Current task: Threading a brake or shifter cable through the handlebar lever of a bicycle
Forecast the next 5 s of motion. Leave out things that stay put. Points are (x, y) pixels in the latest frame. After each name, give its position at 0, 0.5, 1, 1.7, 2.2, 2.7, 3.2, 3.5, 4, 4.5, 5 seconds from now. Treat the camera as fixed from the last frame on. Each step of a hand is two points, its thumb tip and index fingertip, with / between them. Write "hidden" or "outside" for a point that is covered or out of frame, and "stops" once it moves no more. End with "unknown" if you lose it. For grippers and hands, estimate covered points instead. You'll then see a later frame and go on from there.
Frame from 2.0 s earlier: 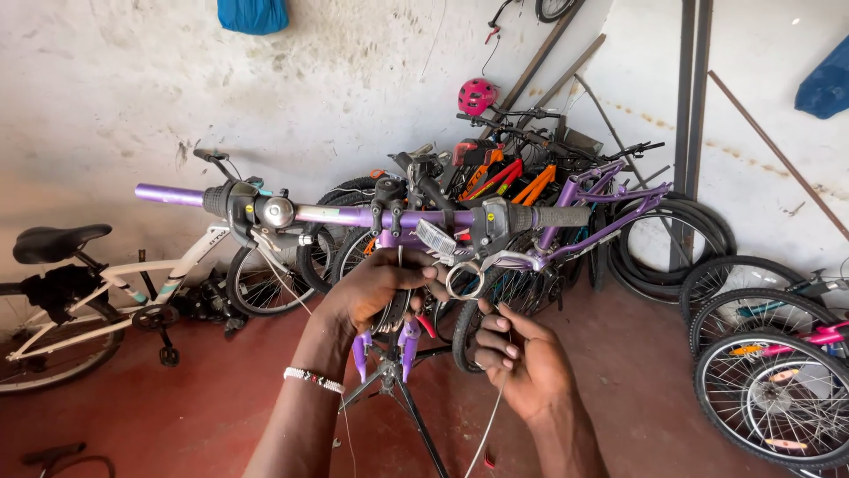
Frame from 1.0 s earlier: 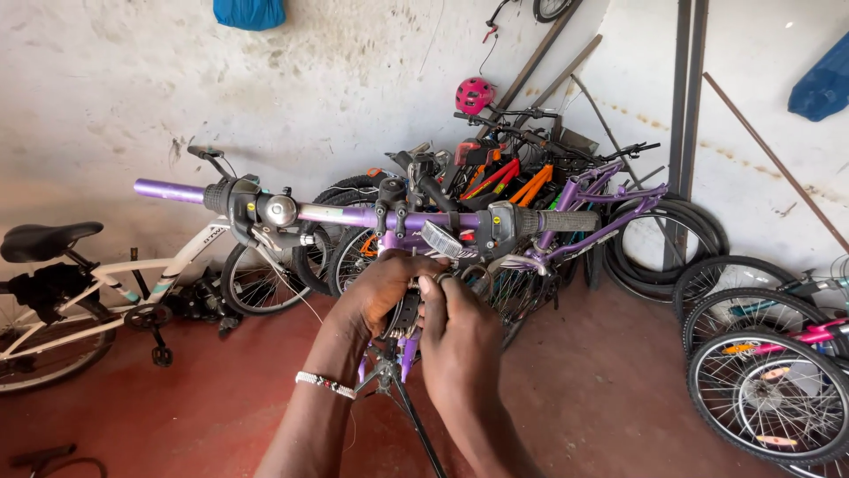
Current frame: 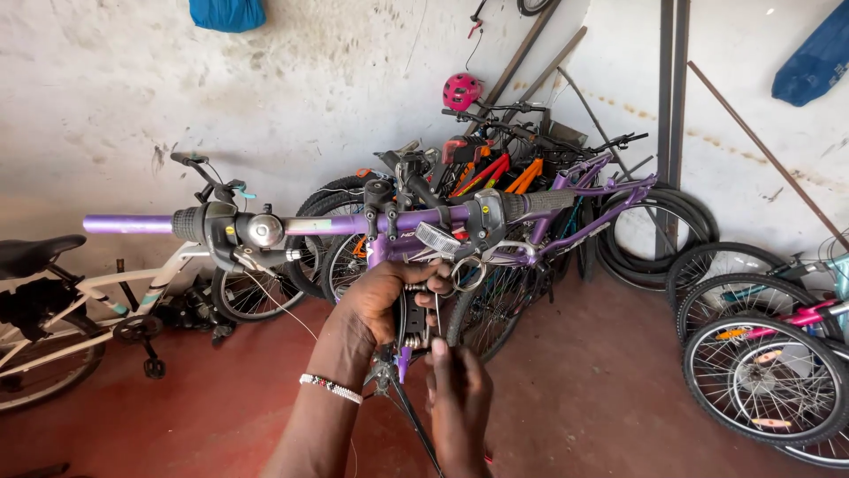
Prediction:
long steel inner cable: (438, 316) (458, 363) (462, 370) (431, 299) (431, 295) (433, 343) (431, 337) (431, 334) (434, 324) (433, 326) (429, 332)
small coil of steel cable: (468, 274) (468, 274) (468, 274) (468, 274) (468, 274) (468, 274) (468, 274) (469, 274) (475, 282) (470, 260) (462, 238)
black folding multi-tool: (417, 319) (397, 320) (393, 328) (400, 330) (405, 332) (417, 337) (419, 335) (422, 336) (422, 333) (424, 337) (421, 341)
left hand: (442, 266)/(444, 272) (433, 270)/(434, 278) (428, 279)/(433, 279) (439, 272)/(442, 289) (436, 268)/(437, 277) (438, 277)/(444, 280) (449, 276)/(452, 287) (444, 273)/(454, 285) (437, 271)/(450, 281) stops
right hand: (440, 345)/(426, 366) (440, 296)/(447, 311) (450, 295)/(445, 300) (447, 293)/(420, 298) (419, 305)/(426, 327) (447, 298)/(447, 292) (461, 293)/(454, 283) (452, 285)/(456, 272) (467, 308)/(475, 278) (472, 254)/(475, 240) (467, 220)/(475, 228)

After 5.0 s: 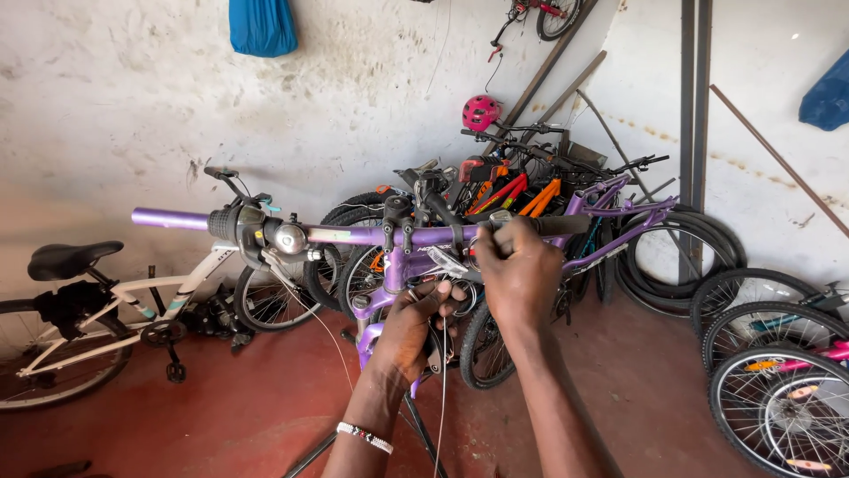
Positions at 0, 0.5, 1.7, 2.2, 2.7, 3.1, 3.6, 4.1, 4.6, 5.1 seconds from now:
long steel inner cable: (444, 339) (450, 339) (432, 338) (432, 327) (435, 329) (445, 333) (453, 328) (477, 308) (447, 301) (455, 295)
left hand: (449, 285)/(464, 295) (452, 287)/(466, 297) (452, 288)/(459, 293) (451, 287)/(450, 297) (450, 290)/(452, 295) (456, 292)/(470, 290) (455, 290)/(466, 287) (456, 292)/(468, 297) (452, 294)/(462, 293) (458, 303)/(456, 298)
right hand: (483, 233)/(490, 241) (477, 240)/(477, 236) (473, 296)/(469, 288) (436, 324)/(449, 306) (448, 316)/(467, 281) (480, 306)/(466, 307) (461, 335)/(457, 338) (527, 325)/(513, 331) (452, 306)/(452, 296) (459, 306)/(449, 299)

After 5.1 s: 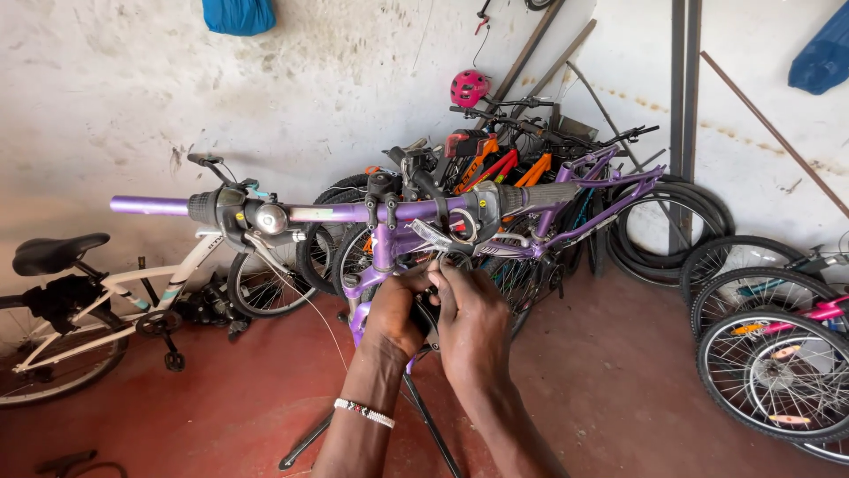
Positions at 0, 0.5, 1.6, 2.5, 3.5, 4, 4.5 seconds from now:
long steel inner cable: (438, 266) (460, 250) (440, 256) (442, 278) (460, 266) (461, 263) (418, 272)
black folding multi-tool: (426, 319) (431, 320) (427, 322) (442, 322) (432, 317) hidden hidden
left hand: (442, 274)/(440, 269) (445, 265)/(442, 267) (441, 268)/(447, 262) (438, 268)/(445, 263) (442, 257)/(461, 267) (442, 263)/(450, 267) (430, 246)/(451, 264)
right hand: (441, 275)/(431, 269) (451, 274)/(441, 268) (445, 281)/(434, 281) (452, 276)/(463, 269) (455, 276)/(460, 276) (467, 276)/(463, 273) (459, 277)/(450, 261)

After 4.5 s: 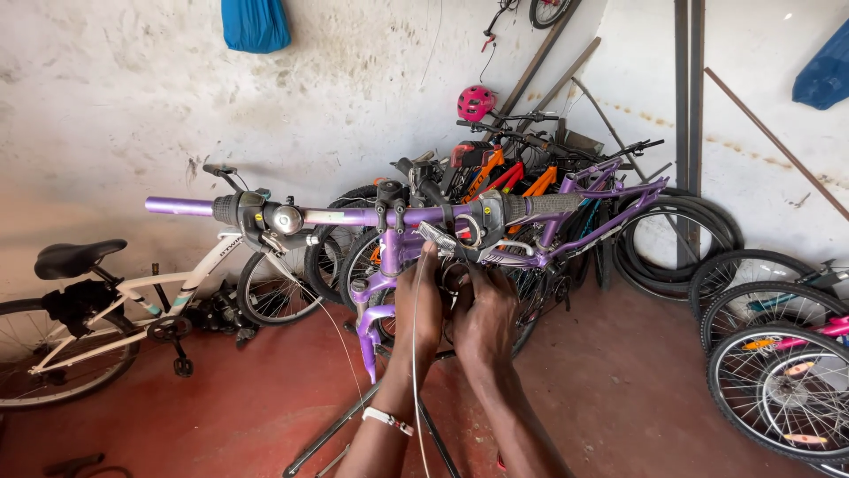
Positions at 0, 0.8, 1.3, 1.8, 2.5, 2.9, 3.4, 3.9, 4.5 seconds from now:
long steel inner cable: (424, 272) (422, 269) (448, 275) (454, 277) (459, 288) (485, 308) (457, 318) (450, 328) (447, 316)
black folding multi-tool: hidden (419, 327) (410, 320) (427, 316) (441, 313) (440, 321) (444, 324) (444, 321) hidden
left hand: (437, 247)/(457, 265) (456, 207)/(460, 251) (452, 264)/(456, 261) stops
right hand: (464, 277)/(456, 262) (467, 285)/(457, 262) (466, 276)/(458, 267) (479, 279)/(474, 270) (485, 439)/(499, 445) (617, 327)/(606, 319) (582, 315)/(589, 278) (507, 335)/(488, 323) (491, 282)/(483, 259)

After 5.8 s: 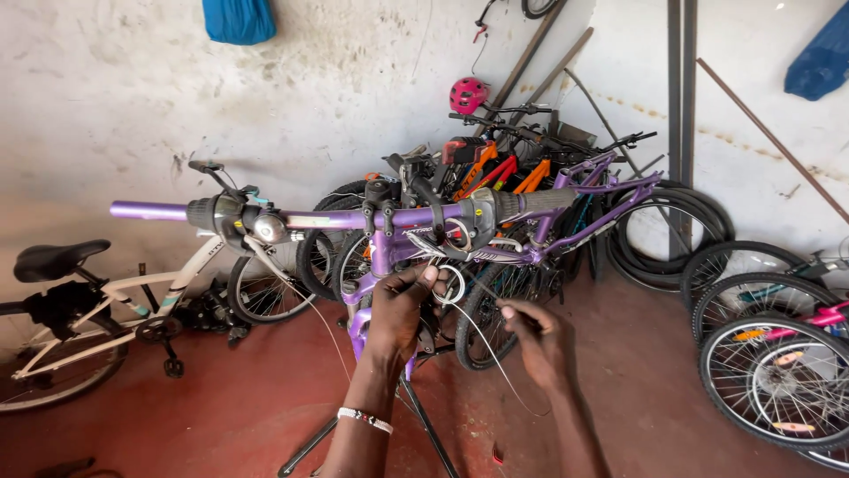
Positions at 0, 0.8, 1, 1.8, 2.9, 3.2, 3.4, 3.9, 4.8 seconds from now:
long steel inner cable: (471, 321) (445, 302) (468, 274) (450, 274) (455, 301) (443, 288) (438, 286) (452, 279) (450, 280)
left hand: (436, 270)/(446, 275) (441, 270)/(446, 273) (436, 269)/(440, 276) (437, 268)/(441, 272) (439, 269)/(437, 274) (435, 267)/(432, 275) (432, 264)/(426, 277) (437, 264)/(434, 274) (446, 280)/(433, 262)
right hand: (506, 314)/(501, 302) (449, 271)/(444, 264) (573, 262)/(572, 262) (500, 324)/(482, 308) (435, 343)/(421, 340) (417, 334)/(412, 325) (451, 330)/(450, 317) (464, 326)/(462, 312) (473, 285)/(482, 270)

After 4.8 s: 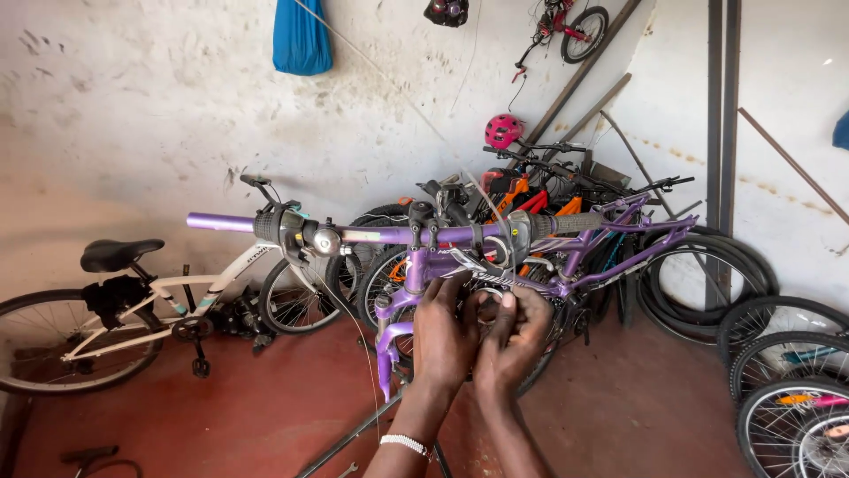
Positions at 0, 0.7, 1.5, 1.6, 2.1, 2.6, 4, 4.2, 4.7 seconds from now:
long steel inner cable: (488, 295) (467, 275) (476, 292) (475, 294) (475, 287) (471, 312) (487, 328) (493, 327) (509, 332)
left hand: (485, 294)/(474, 277) (466, 283)/(453, 265) (470, 286)/(468, 288) (472, 285)/(468, 288) (471, 284)/(471, 284) (480, 286)/(475, 279) (482, 274)/(484, 290) (488, 281)/(492, 296) (486, 289)/(485, 299)
right hand: (509, 302)/(519, 289) (485, 274)/(501, 268) (486, 295)/(494, 296) (486, 293)/(493, 295) (467, 310)/(471, 297) (480, 301)/(482, 297) (496, 390)/(484, 389) (515, 393)/(509, 391) (612, 338)/(618, 331)

